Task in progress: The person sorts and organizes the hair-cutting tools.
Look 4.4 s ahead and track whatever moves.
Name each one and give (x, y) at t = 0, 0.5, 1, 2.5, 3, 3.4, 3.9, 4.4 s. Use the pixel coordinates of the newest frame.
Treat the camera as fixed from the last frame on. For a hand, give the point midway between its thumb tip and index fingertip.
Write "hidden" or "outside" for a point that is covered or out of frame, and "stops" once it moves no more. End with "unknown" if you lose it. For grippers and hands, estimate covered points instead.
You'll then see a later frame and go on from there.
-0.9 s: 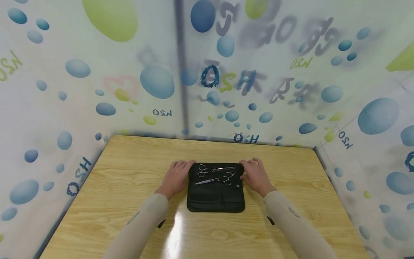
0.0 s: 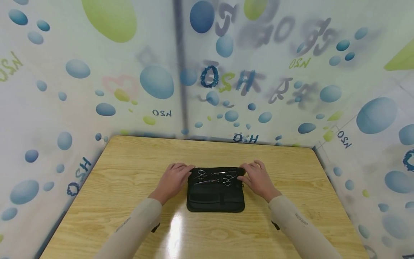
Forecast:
black zippered scissor case: (216, 190) (216, 193) (216, 196) (216, 198) stops
left hand: (189, 170) (189, 177) (189, 181) (190, 197) (191, 200) (191, 201) (197, 201) (205, 200)
right hand: (235, 173) (236, 176) (235, 180) (234, 195) (234, 198) (233, 199) (239, 196) (241, 190)

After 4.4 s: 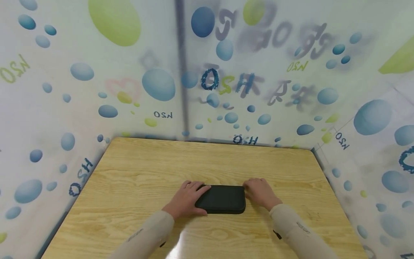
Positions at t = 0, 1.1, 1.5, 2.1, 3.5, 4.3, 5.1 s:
right hand: (241, 191) (238, 185) (240, 186) (243, 187) (245, 197) (245, 204) (244, 207)

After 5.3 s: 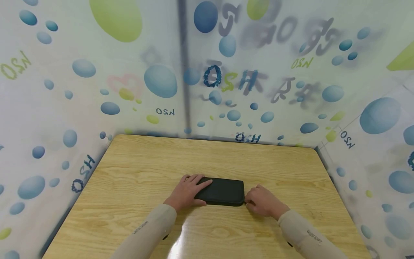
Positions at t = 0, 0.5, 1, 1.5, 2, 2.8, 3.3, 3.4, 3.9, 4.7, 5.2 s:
right hand: (246, 206) (243, 209) (240, 210) (236, 211) (230, 211) (222, 211) (217, 210) (216, 210) (218, 208) (227, 195) (231, 185)

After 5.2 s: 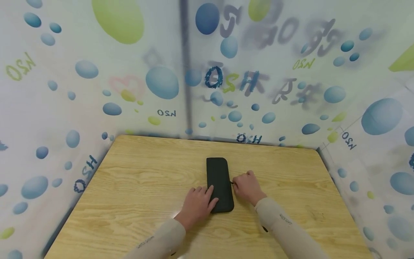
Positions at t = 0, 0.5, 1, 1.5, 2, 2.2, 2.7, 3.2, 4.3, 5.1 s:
right hand: (232, 185) (231, 184) (231, 185) (232, 186) (233, 187) (234, 188) (234, 191) (234, 192) (234, 198) (235, 201)

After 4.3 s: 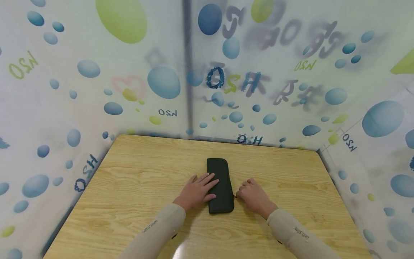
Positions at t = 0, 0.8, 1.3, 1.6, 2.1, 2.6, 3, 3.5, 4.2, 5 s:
right hand: (235, 198) (235, 202) (235, 205) (235, 206) (234, 209) (233, 212) (232, 213) (233, 212) (239, 200) (239, 200)

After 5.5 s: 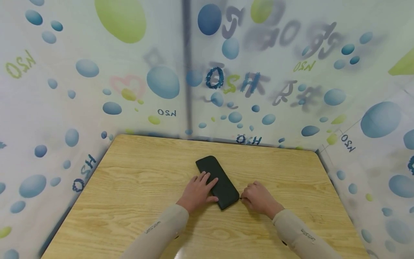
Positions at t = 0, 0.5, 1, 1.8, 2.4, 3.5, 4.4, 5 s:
left hand: (215, 189) (214, 190) (215, 190) (226, 191) (225, 190) (221, 195) (216, 192) (216, 191)
right hand: (239, 201) (239, 199) (241, 196) (238, 201) (239, 203) (236, 208) (234, 213) (227, 216)

